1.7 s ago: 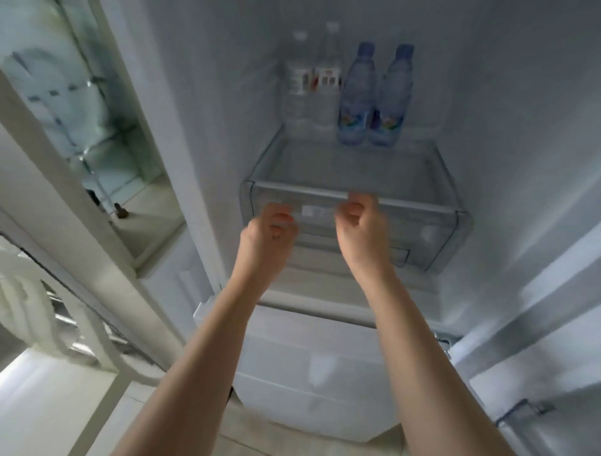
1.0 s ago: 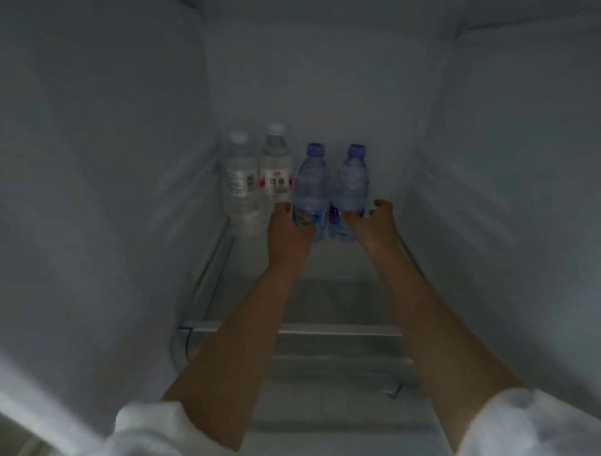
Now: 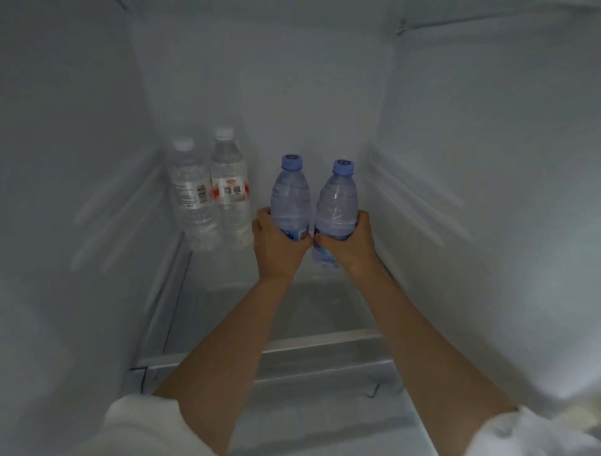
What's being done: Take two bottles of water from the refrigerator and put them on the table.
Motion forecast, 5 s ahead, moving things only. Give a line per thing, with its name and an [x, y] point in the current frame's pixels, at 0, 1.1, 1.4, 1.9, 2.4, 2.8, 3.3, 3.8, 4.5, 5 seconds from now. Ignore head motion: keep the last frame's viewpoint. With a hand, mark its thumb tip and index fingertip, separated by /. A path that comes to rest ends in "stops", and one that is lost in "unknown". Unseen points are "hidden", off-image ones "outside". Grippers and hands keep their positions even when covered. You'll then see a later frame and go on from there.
blue-capped water bottle: [290, 212] outside outside hidden hidden hidden hidden outside outside outside
blue-capped water bottle: [336, 213] outside hidden hidden hidden hidden hidden hidden outside outside
left hand: [314, 235]/[282, 220] outside outside unknown
right hand: [314, 233]/[333, 230] outside unknown

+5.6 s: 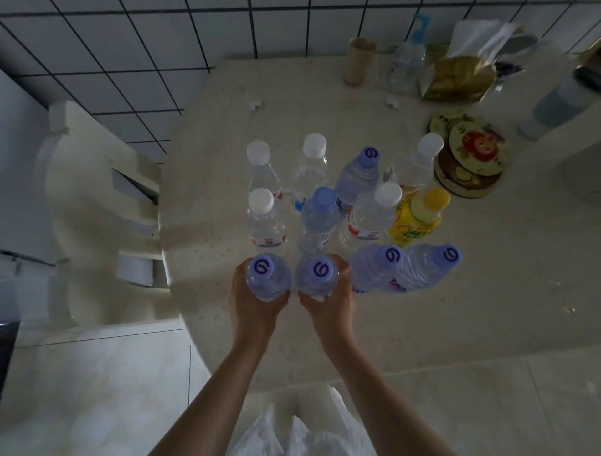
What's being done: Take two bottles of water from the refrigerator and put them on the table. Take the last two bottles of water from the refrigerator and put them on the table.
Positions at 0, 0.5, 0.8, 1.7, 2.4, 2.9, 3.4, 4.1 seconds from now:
blue-capped water bottle: [316, 276] [320, 268] [321, 264] [315, 237] [315, 237] [315, 237] hidden hidden
left hand: [288, 283]/[275, 278] [292, 288]/[278, 268] [288, 291]/[277, 273] outside outside outside outside outside
right hand: [298, 287]/[320, 265] [299, 280]/[320, 265] [314, 299]/[333, 278] outside outside outside outside outside

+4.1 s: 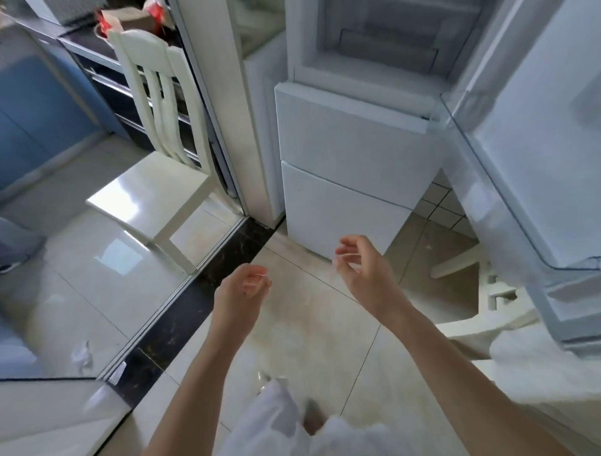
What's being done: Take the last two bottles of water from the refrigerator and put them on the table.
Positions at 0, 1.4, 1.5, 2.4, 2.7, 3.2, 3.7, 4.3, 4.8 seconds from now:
clear bottle with white label: hidden outside outside outside outside outside outside outside [318, 133]
clear bottle with red and white label: hidden outside outside outside outside outside outside [348, 9] [324, 175]
left hand: [265, 282]/[270, 275] outside outside outside outside outside outside [329, 31]/[327, 24] [321, 178]/[332, 163]
right hand: [335, 257]/[338, 240] outside outside outside outside outside outside [344, 41]/[372, 40] [320, 185]/[353, 203]

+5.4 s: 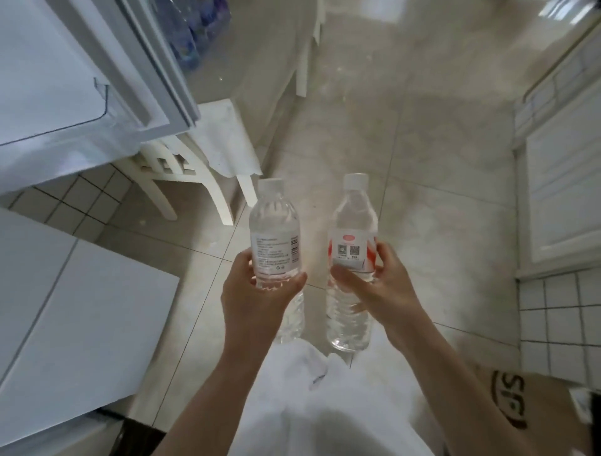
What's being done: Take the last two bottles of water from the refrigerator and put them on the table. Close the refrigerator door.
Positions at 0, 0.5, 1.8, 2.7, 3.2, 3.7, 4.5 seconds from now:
clear bottle with white label: [276, 259] [303, 108] outside [220, 3] [226, 11] stops
clear bottle with red and white label: [352, 261] [370, 121] outside outside [240, 8] [239, 20] [233, 14]
left hand: [306, 278]/[276, 256] [320, 128]/[297, 115] outside [238, 1]/[214, 7] [240, 12]/[219, 9] [241, 12]/[221, 19] [269, 22]/[262, 11]
right hand: [331, 271]/[352, 245] [354, 115]/[372, 105] outside outside outside [249, 0]/outside outside

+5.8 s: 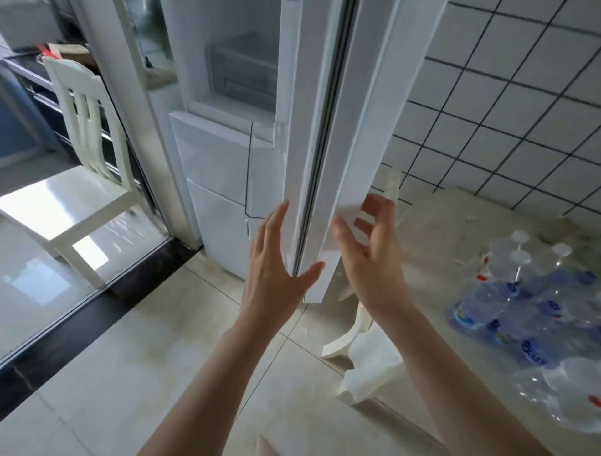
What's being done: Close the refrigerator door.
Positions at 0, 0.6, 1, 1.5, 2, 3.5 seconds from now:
white refrigerator door: [343, 132] [202, 88] [135, 36] [139, 15] [169, 7] [198, 6]
left hand: [322, 265]/[287, 201] [180, 227]/[147, 169] [79, 147]/[81, 124] [79, 85]/[94, 83] [115, 55]/[124, 54] [161, 62]/[154, 45]
right hand: [336, 221]/[353, 201] [142, 180]/[178, 154] [57, 119]/[95, 87] [103, 90]/[93, 51] [143, 60]/[128, 35] [176, 57]/[173, 41]

